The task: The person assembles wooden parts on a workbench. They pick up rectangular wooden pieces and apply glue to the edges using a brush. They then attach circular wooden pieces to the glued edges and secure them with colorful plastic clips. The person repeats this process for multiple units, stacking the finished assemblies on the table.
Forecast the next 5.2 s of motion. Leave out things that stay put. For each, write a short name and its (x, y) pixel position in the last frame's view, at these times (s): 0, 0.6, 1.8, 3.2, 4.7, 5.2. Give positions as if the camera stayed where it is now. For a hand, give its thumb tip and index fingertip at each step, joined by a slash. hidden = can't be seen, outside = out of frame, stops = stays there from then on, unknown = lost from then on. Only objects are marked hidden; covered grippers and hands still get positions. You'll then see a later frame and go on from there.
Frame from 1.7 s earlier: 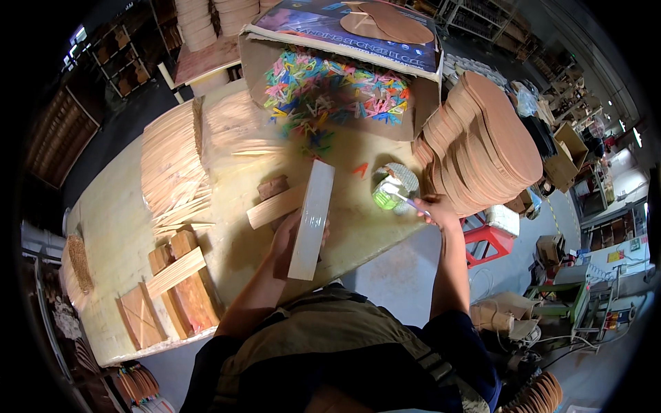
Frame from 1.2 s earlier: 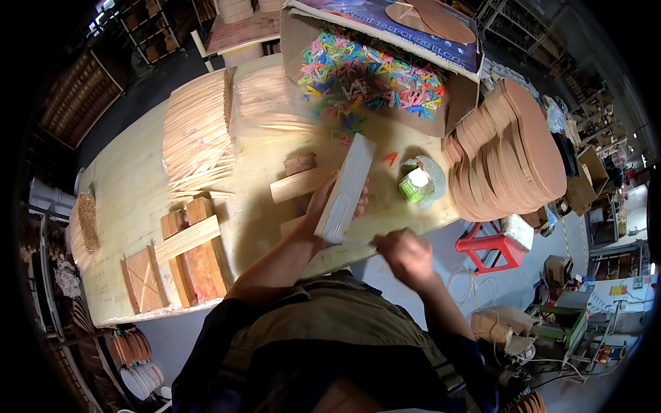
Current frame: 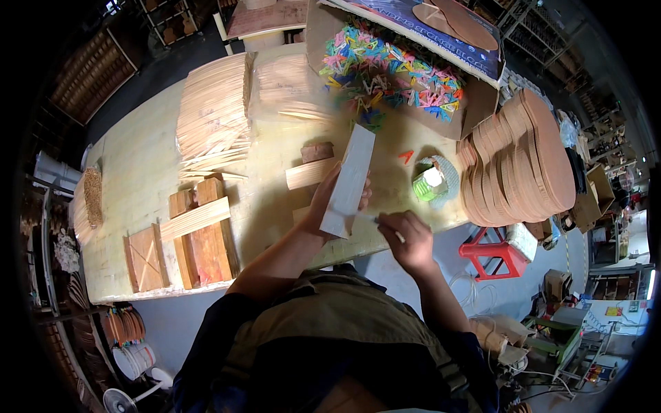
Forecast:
glue toothbrush: (368, 217) (372, 215) (416, 161) (361, 203) (305, 193) (332, 205)
bundle of long wooden strips: (349, 182) (342, 178) (349, 199) (263, 170) (141, 249) (141, 249)
left hand: (340, 162)/(367, 173) (333, 160)/(361, 167) (339, 181)/(368, 199) (244, 163)/(277, 153) (144, 258)/(141, 262) (201, 233)/(199, 210)
right hand: (378, 234)/(380, 227) (389, 235)/(390, 228) (422, 192)/(422, 185) (381, 223)/(380, 215) (316, 215)/(315, 205) (340, 230)/(342, 219)

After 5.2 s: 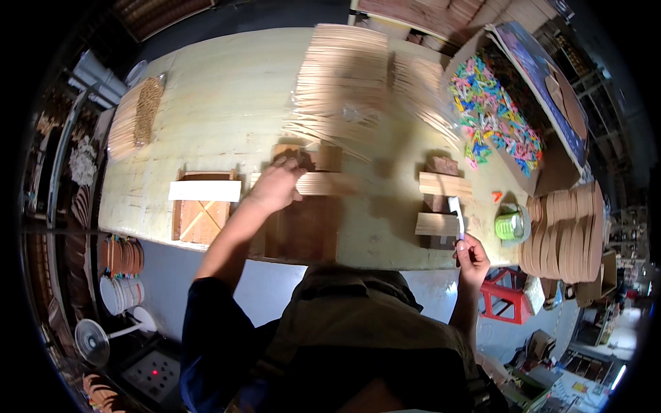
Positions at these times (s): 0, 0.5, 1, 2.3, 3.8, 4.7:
glue toothbrush: (460, 220) (521, 238) (509, 230) (535, 235) (509, 245) (527, 235)
bundle of long wooden strips: (307, 184) (349, 183) (444, 212) (506, 238) (494, 231) (499, 237)
left hand: (298, 197)/(304, 171) (348, 200)/(348, 176) (439, 207)/(446, 212) (508, 222)/(512, 242) (496, 219)/(500, 232) (500, 225)/(504, 242)
right hand: (462, 244)/(462, 235) (522, 249)/(523, 248) (511, 234)/(511, 237) (531, 249)/(534, 246) (508, 261)/(513, 256) (525, 250)/(529, 246)

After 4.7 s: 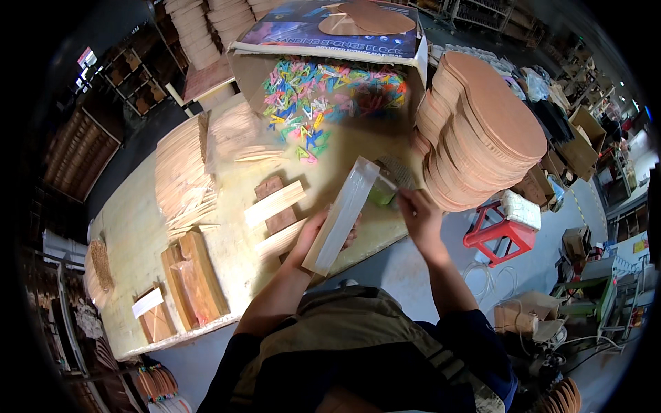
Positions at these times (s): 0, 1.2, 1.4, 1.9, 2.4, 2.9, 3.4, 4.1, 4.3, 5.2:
glue toothbrush: (388, 186) (370, 186) (368, 189) (355, 196) (331, 245) (327, 245) (366, 177) (325, 229) (320, 254) (307, 197)
bundle of long wooden strips: (342, 216) (321, 213) (324, 216) (323, 204) (324, 190) (317, 197) (323, 210) (282, 200) (258, 199) (158, 326)
left hand: (330, 205)/(357, 215) (315, 202)/(341, 206) (318, 206)/(343, 210) (317, 197)/(340, 198) (321, 179)/(343, 180) (312, 184)/(342, 187) (316, 200)/(342, 207) (280, 185)/(310, 181) (261, 187)/(287, 178) (164, 333)/(163, 324)
right hand: (402, 201)/(402, 194) (388, 202)/(387, 195) (386, 201)/(386, 194) (371, 211)/(370, 202) (363, 241)/(359, 235) (360, 240)/(356, 233) (381, 187)/(381, 181) (349, 244)/(344, 233) (349, 251)/(344, 242) (324, 214)/(319, 206)

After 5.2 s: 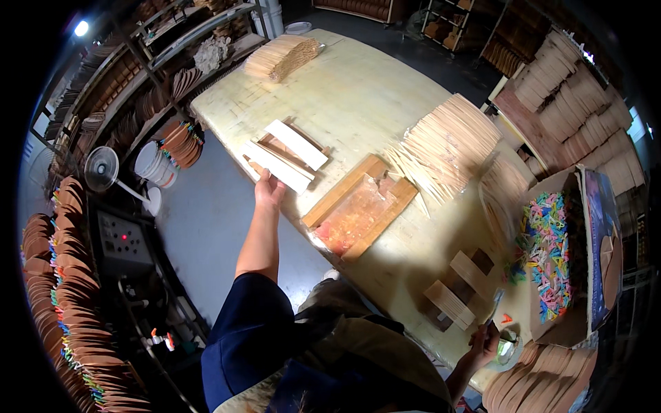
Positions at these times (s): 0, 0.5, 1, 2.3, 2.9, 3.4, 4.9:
glue toothbrush: (493, 310) (483, 302) (476, 296) (468, 296) (474, 305) (493, 330) (502, 357)
left hand: (266, 169)/(274, 163) (266, 171)/(267, 169) (268, 170)/(265, 166) (266, 167)/(265, 167) (265, 175)/(261, 173) (422, 274)/(435, 263) (437, 304)/(449, 292)
right hand: (483, 330)/(487, 322) (474, 323)/(478, 316) (470, 317)/(475, 309) (460, 318)/(463, 310) (466, 327)/(467, 321) (481, 348)/(483, 342) (490, 368)/(493, 364)

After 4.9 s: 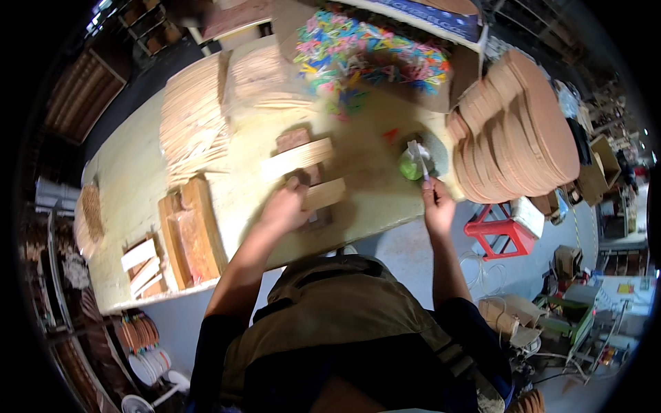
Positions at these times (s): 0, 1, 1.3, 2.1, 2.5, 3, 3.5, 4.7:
glue toothbrush: (422, 164) (391, 164) (366, 186) (371, 143) (342, 179) (319, 209) (308, 228) (317, 204)
bundle of short wooden strips: (318, 196) (339, 182) (337, 182) (316, 196) (301, 191) (293, 179) (284, 179) (291, 181)
left hand: (308, 211)/(304, 192) (326, 174)/(352, 181) (322, 174)/(350, 181) (298, 190)/(326, 192) (282, 187)/(314, 188) (272, 177)/(306, 178) (267, 176)/(303, 174) (274, 178)/(303, 172)
right hand: (425, 184)/(425, 177) (415, 187)/(413, 182) (386, 199)/(386, 191) (385, 175)/(385, 167) (366, 190)/(365, 181) (350, 216)/(347, 207) (341, 227)/(337, 218) (337, 215)/(333, 202)

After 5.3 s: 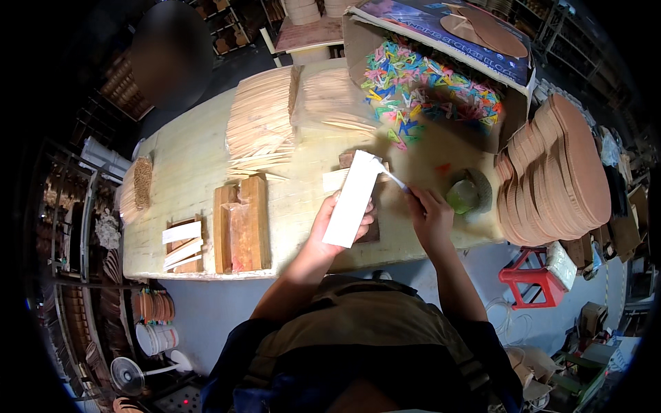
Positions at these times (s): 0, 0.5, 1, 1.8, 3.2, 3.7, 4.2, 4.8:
glue toothbrush: (393, 177) (376, 215) (400, 169) (389, 203) (349, 235) (377, 197) (438, 187) (415, 204)
bundle of short wooden strips: (352, 199) (354, 203) (355, 207) (350, 208) (333, 198) (345, 212) (264, 218) (238, 211)
left hand: (336, 192)/(367, 195) (338, 198)/(370, 206) (338, 203)/(368, 203) (330, 203)/(365, 204) (318, 193)/(350, 191) (325, 209)/(357, 207) (255, 227)/(269, 206) (236, 227)/(237, 215)
right hand: (403, 204)/(402, 196) (405, 218)/(403, 211) (413, 196)/(415, 186) (414, 208)/(412, 200) (373, 247)/(367, 237) (399, 202)/(397, 190) (444, 207)/(440, 205) (425, 221)/(422, 220)

